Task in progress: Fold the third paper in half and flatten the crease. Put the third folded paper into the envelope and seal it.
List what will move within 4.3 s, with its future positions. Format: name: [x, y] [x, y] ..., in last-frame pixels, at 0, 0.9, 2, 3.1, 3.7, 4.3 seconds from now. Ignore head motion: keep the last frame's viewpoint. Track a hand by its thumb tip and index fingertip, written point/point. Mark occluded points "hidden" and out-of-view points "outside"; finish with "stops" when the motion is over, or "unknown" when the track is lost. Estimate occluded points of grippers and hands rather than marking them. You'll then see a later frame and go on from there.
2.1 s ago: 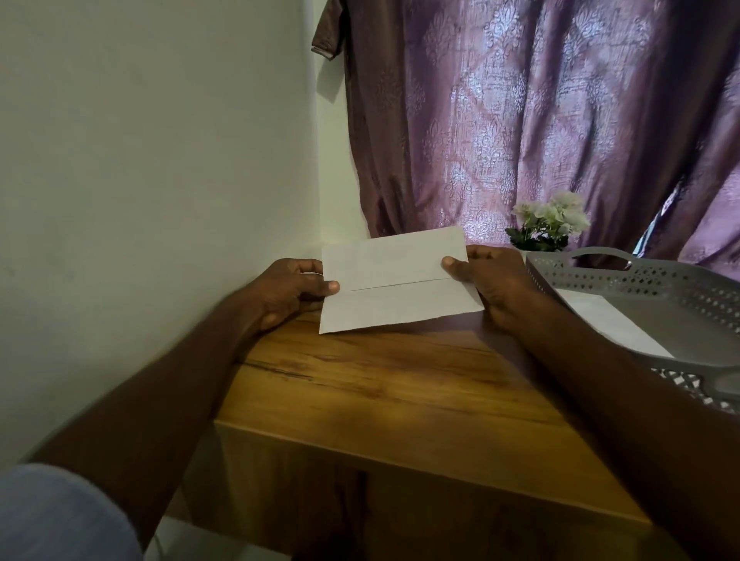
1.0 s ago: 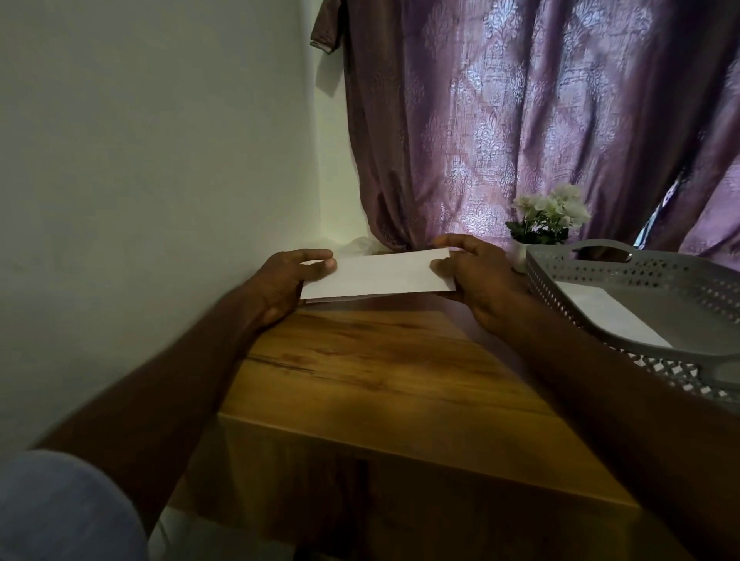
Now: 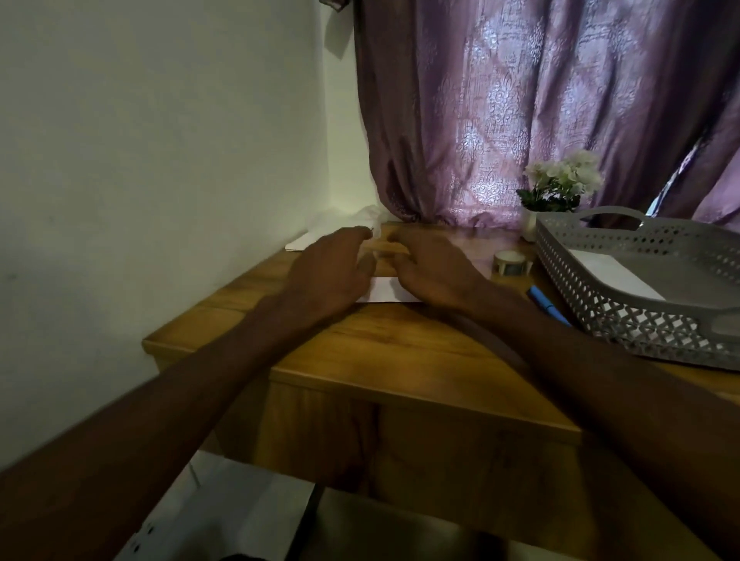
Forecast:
folded white paper: [387, 289] [367, 292] [394, 270] [423, 257] stops
long white envelope: [327, 230] [327, 230] [327, 230] [313, 233] [381, 211] [374, 233]
left hand: [373, 249]/[368, 230] [334, 284]/[308, 265] [293, 254]/[297, 239] [289, 207]/[295, 210] [343, 132]/[353, 162] [420, 217]/[408, 223]
right hand: [395, 257]/[388, 246] [399, 279]/[402, 261] [405, 252]/[411, 247] [331, 231]/[329, 224] [455, 166]/[433, 144] [445, 162]/[439, 143]

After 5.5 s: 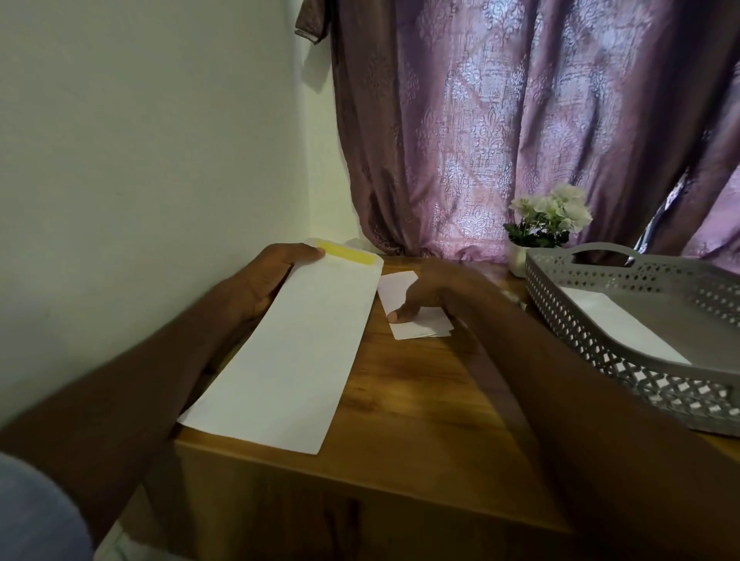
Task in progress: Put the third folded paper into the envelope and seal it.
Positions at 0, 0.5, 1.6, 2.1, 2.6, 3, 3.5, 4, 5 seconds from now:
folded white paper: [410, 307] [409, 276] [412, 225] [403, 244] [388, 235] [381, 249] [383, 249] [394, 247] [393, 257]
long white envelope: [303, 347] [313, 353] [322, 363] [323, 365] [324, 364] [320, 358] [325, 363] [329, 357] [329, 357]
left hand: [324, 255]/[326, 262] [336, 256]/[333, 265] [365, 281]/[371, 272] [367, 280]/[368, 270] [371, 279]/[371, 268] [363, 273]/[363, 265] [367, 279]/[368, 267] [361, 274]/[363, 266] [361, 277]/[360, 265]
right hand: [395, 317]/[417, 295] [413, 266]/[425, 262] [419, 243]/[413, 221] [405, 244]/[403, 225] [398, 238]/[392, 224] [381, 248]/[373, 243] [392, 264]/[397, 259] [401, 257]/[402, 257] [388, 274]/[389, 264]

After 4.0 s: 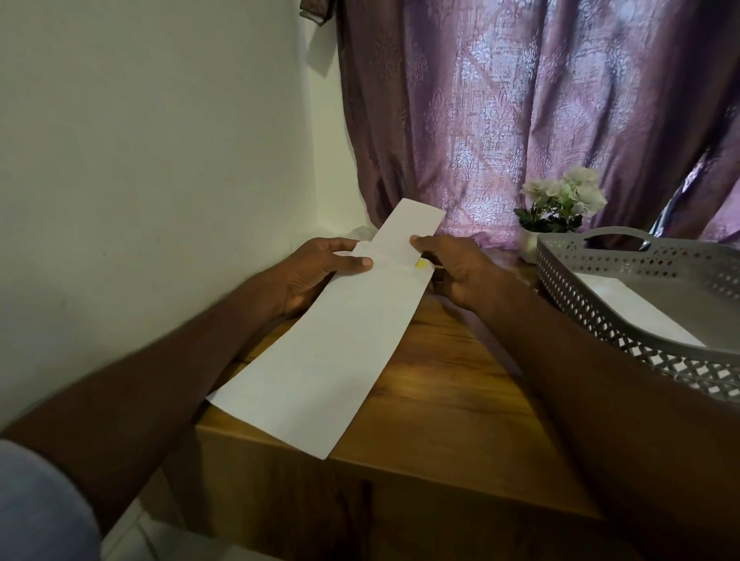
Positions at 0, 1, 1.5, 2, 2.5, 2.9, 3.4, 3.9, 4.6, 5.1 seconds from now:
folded white paper: [404, 234] [402, 243] [402, 247] [396, 253] [391, 256] hidden hidden hidden hidden hidden
left hand: [370, 261]/[372, 253] [370, 264]/[369, 252] [372, 265]/[370, 251] [373, 267]/[372, 252] [372, 266]/[373, 251] [372, 267]/[373, 252] [360, 260]/[366, 255] [353, 252]/[360, 250] [360, 259]/[360, 245] [348, 256]/[346, 243]
right hand: [410, 244]/[412, 244] [397, 261]/[398, 251] [396, 262]/[398, 254] [397, 268]/[389, 259] [403, 263]/[391, 255] [402, 272]/[392, 260] [402, 271]/[393, 257] [398, 236]/[392, 257] [387, 229]/[392, 255] [387, 264]/[394, 261]

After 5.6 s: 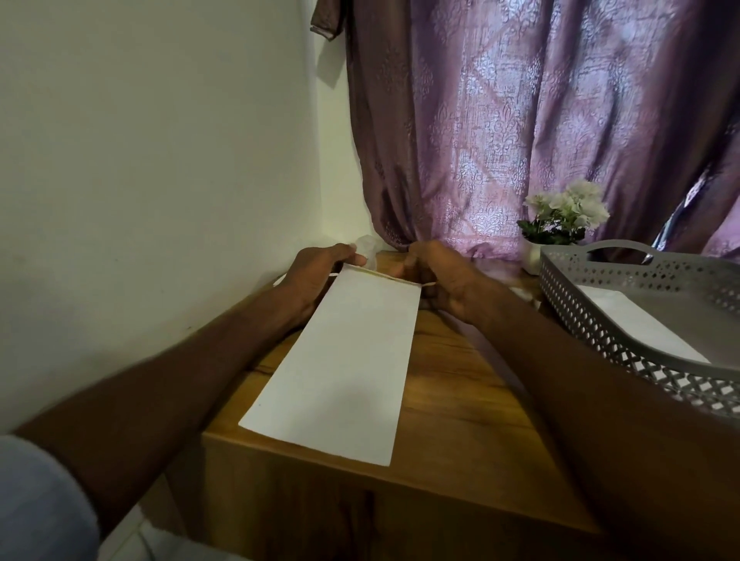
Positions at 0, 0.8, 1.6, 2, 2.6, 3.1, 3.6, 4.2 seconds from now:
long white envelope: [348, 359] [349, 353] [375, 372] [394, 340] [371, 258] [349, 356] [371, 352] [374, 350]
left hand: [357, 256]/[361, 265] [363, 262]/[357, 252] [352, 239]/[356, 266] [348, 253]/[347, 260] [285, 258]/[279, 246] [318, 321]/[315, 298] [324, 340]/[314, 312] [349, 298]/[360, 270]
right hand: [405, 265]/[400, 267] [420, 279]/[422, 276] [384, 284]/[381, 272] [382, 290]/[380, 285] [441, 251]/[434, 241] [374, 328]/[371, 311] [412, 342]/[430, 317] [488, 311]/[493, 281]

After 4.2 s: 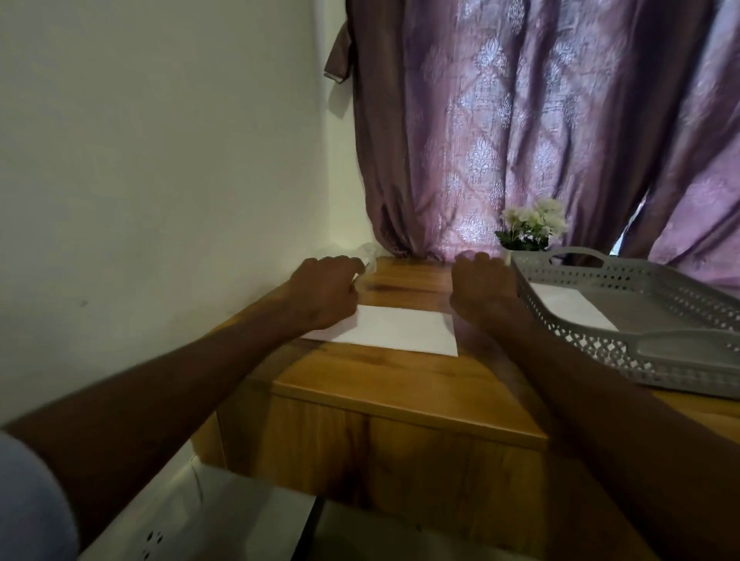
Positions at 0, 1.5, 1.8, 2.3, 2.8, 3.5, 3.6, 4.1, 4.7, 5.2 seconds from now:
small stamp sticker: hidden hidden hidden [384, 248] [402, 268] stops
left hand: [354, 288]/[362, 268] [397, 245]/[401, 248] [396, 248]/[397, 244] [381, 243]/[383, 238] [401, 263]/[402, 257] [403, 250]/[405, 250] [405, 249]/[405, 251] [406, 251]/[409, 252] [404, 253]/[406, 257] [404, 252]/[403, 257]
right hand: [460, 299]/[466, 277] [407, 262]/[411, 225] [401, 270]/[409, 236] [414, 272]/[407, 244] [457, 289]/[463, 271] [406, 254]/[410, 258] [405, 253]/[409, 260] [409, 251]/[412, 255] [405, 254]/[413, 263] [405, 252]/[414, 271]

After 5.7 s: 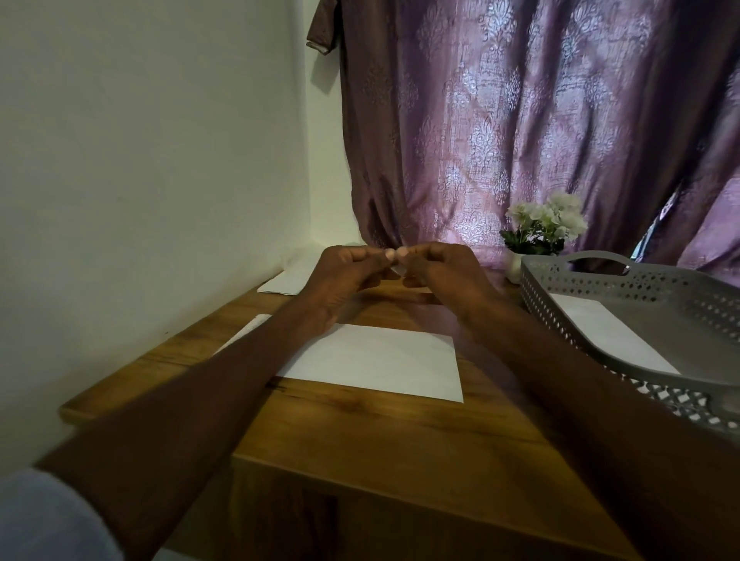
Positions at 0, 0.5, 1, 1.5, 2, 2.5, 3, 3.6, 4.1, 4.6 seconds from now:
long white envelope: [349, 355] [349, 355] [349, 355] [349, 355] [341, 350] stops
small stamp sticker: [398, 268] [404, 269] [406, 278] [416, 281] [418, 289] [417, 332] [424, 336] [429, 341] stops
left hand: [391, 254]/[394, 258] [397, 261]/[393, 270] [394, 269]/[386, 286] [417, 307]/[416, 291] [405, 325]/[401, 322] [403, 327]/[408, 314] stops
right hand: [398, 253]/[400, 259] [407, 261]/[411, 258] [410, 271]/[408, 273] [420, 280]/[420, 280] [419, 288]/[417, 280] [420, 333]/[420, 324] [428, 333]/[427, 329] [429, 354]/[428, 342] stops

